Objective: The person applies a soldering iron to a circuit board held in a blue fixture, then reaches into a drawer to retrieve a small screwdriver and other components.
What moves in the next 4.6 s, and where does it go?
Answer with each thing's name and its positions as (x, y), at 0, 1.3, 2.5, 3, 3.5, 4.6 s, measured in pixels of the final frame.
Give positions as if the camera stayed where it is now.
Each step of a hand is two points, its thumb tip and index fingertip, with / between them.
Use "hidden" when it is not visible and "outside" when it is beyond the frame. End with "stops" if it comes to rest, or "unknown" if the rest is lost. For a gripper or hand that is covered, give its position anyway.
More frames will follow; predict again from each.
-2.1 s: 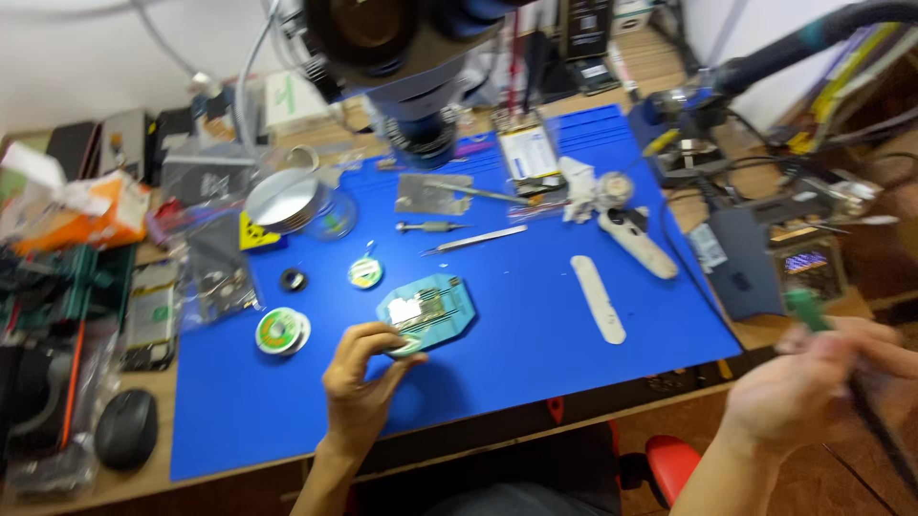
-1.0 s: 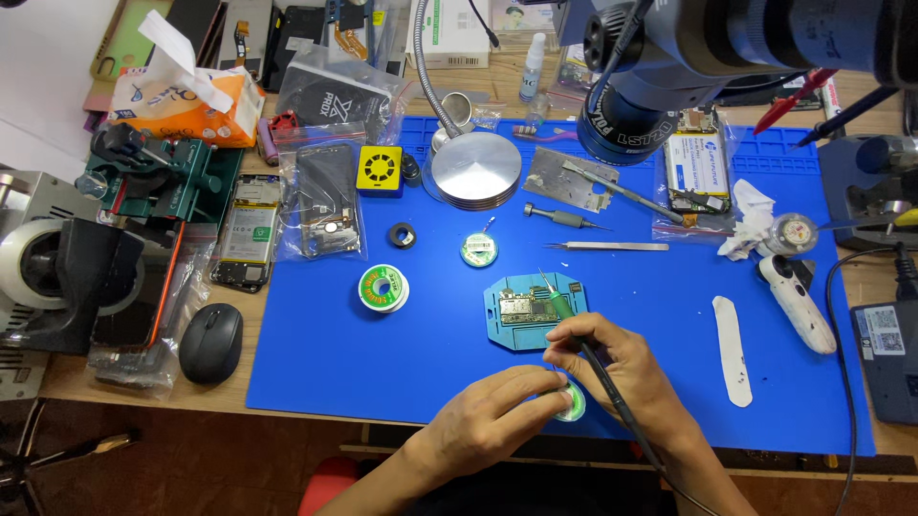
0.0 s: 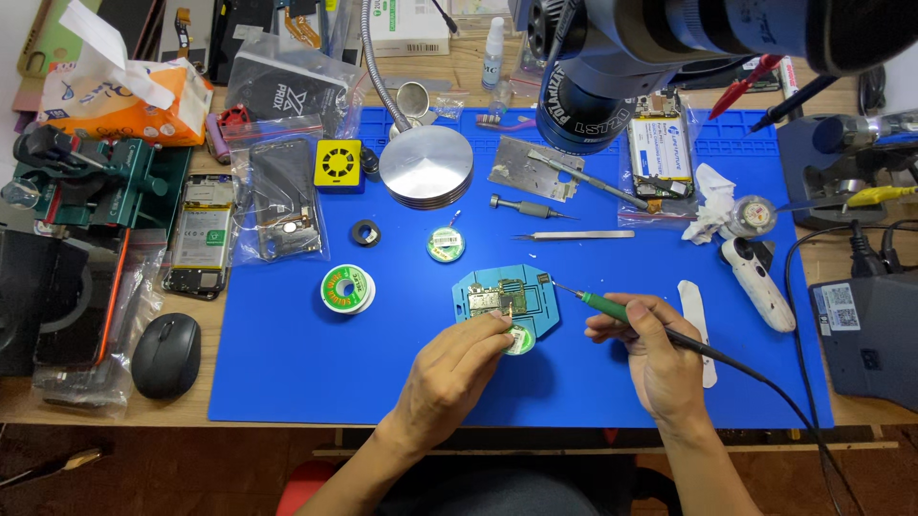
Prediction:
green and black soldering iron: (638, 321) outside outside outside outside outside
small green desoldering wick spool: (519, 338) (558, 355) (552, 355) (549, 354) (548, 352) (539, 346)
left hand: (502, 346)/(508, 338) (544, 363)/(557, 356) (537, 368)/(550, 355) (537, 364)/(549, 355) (531, 365)/(553, 349) (527, 358)/(540, 341)
right hand: (633, 304)/(605, 299) outside outside outside outside outside

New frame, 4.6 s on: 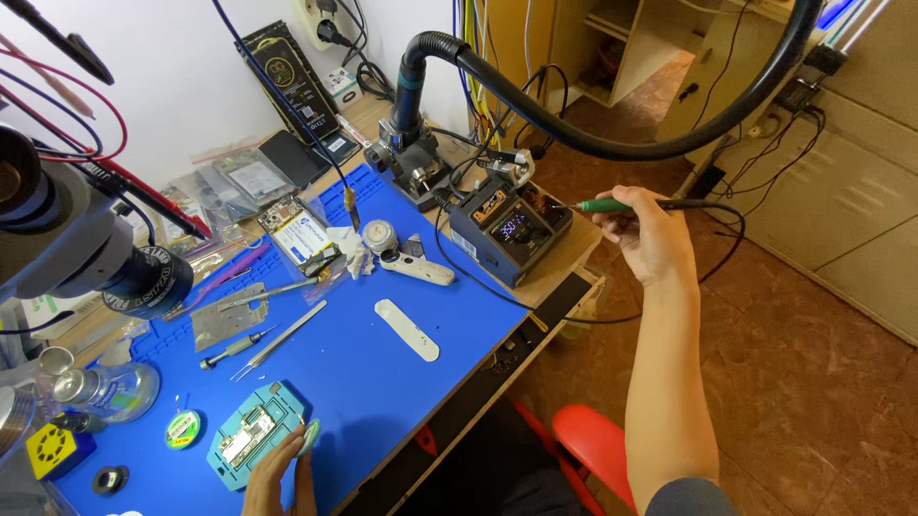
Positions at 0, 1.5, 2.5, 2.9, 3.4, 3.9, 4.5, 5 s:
green and black soldering iron: (628, 206) (344, 414) (315, 400) (340, 393) (333, 416) stops
small green desoldering wick spool: (310, 437) (256, 454) (277, 475) (264, 453) (261, 449) stops
left hand: (311, 453)/(302, 434) (248, 470)/(249, 460) (279, 495)/(262, 487) (257, 473)/(253, 462) stops
right hand: (616, 191)/(603, 201) (328, 426)/(317, 407) (296, 418)/(290, 404) (324, 406)/(325, 378) (319, 426)/(310, 413) stops

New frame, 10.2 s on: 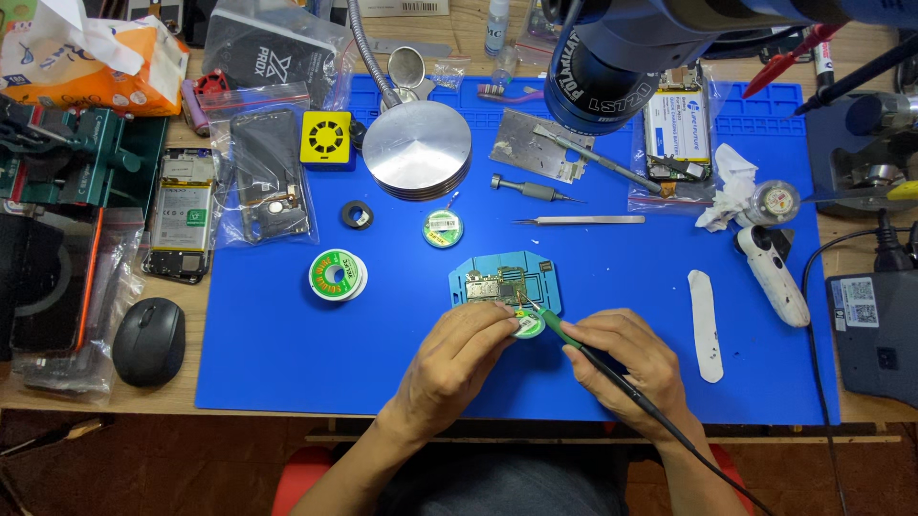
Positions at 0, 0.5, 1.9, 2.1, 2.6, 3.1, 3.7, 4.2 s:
green and black soldering iron: (587, 353) (589, 351) (590, 326) (596, 310) (581, 322) (583, 314) (596, 358) (569, 355)
small green desoldering wick spool: (528, 324) (529, 322) (475, 293) (462, 321) (497, 375) (502, 358) (504, 337) (503, 334)
blue fixture with circuit board: (503, 290) (503, 290) (511, 296) (512, 323) (518, 322) (519, 307) (516, 300) (516, 300)
left hand: (512, 337)/(516, 322) (512, 336)/(515, 321) (467, 311)/(465, 294) (452, 338)/(452, 327) (479, 392)/(480, 376) (481, 373)/(487, 359) (480, 352)/(492, 336) (481, 346)/(490, 333)
right hand: (565, 350)/(564, 330) (566, 347)/(566, 326) (534, 339)/(561, 311) (557, 315)/(571, 294) (508, 384)/(556, 321) (533, 351)/(557, 308) (580, 357)/(586, 332) (559, 359)/(558, 335)

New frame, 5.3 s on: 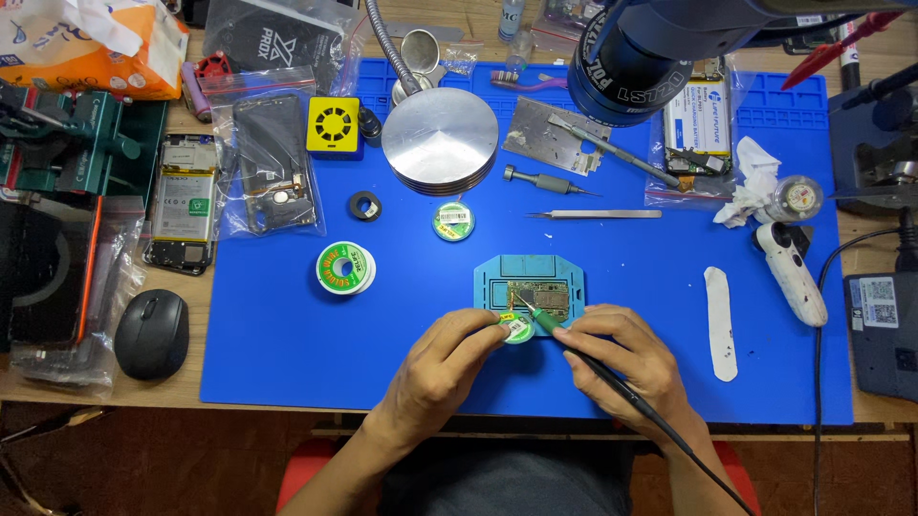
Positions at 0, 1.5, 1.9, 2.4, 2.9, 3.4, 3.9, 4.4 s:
green and black soldering iron: (581, 353) (580, 350) (578, 354) (579, 349) (581, 349) (581, 355) (694, 383) outside
small green desoldering wick spool: (516, 328) (518, 326) (518, 328) (518, 325) (519, 327) (519, 329) (513, 357) (511, 355)
left hand: (497, 342)/(501, 325) (498, 343)/(502, 324) (499, 345)/(503, 328) (499, 342)/(503, 325) (498, 342)/(504, 326) (503, 346)/(507, 329) (496, 372)/(500, 362) (495, 367)/(504, 359)
right hand: (569, 354)/(559, 333) (570, 351)/(560, 331) (570, 356)/(559, 335) (571, 354)/(562, 332) (572, 356)/(563, 333) (572, 358)/(563, 337) (681, 379)/(690, 369) outside

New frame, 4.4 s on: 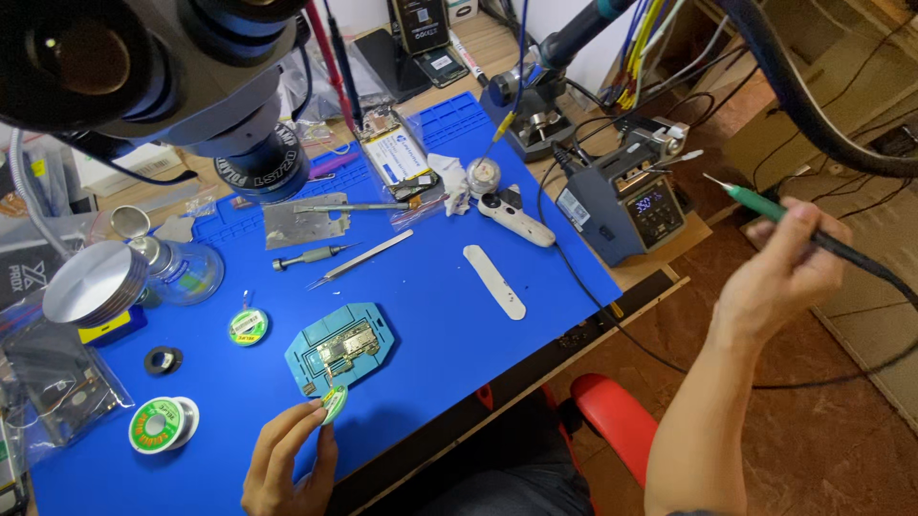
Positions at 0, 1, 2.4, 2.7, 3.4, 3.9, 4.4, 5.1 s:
green and black soldering iron: (796, 224) (718, 182) stops
small green desoldering wick spool: (333, 404) (367, 436) outside outside (516, 459) (515, 461) (516, 459) (508, 464)
small bright green cutter: hidden hidden (570, 407) (568, 419) (536, 412) (532, 422) (525, 430) (527, 431)
left hand: (327, 423)/(323, 411) (361, 461)/(360, 448) outside outside (506, 473)/(513, 461) (504, 477)/(510, 463) (510, 474)/(513, 461) (503, 481)/(506, 460)
right hand: (811, 210)/(791, 207) (730, 218)/(725, 236) (565, 423)/(588, 392) (555, 432)/(567, 406) (527, 420)/(531, 407) (522, 429)/(526, 416) (515, 440)/(515, 421) (518, 442)/(514, 423)

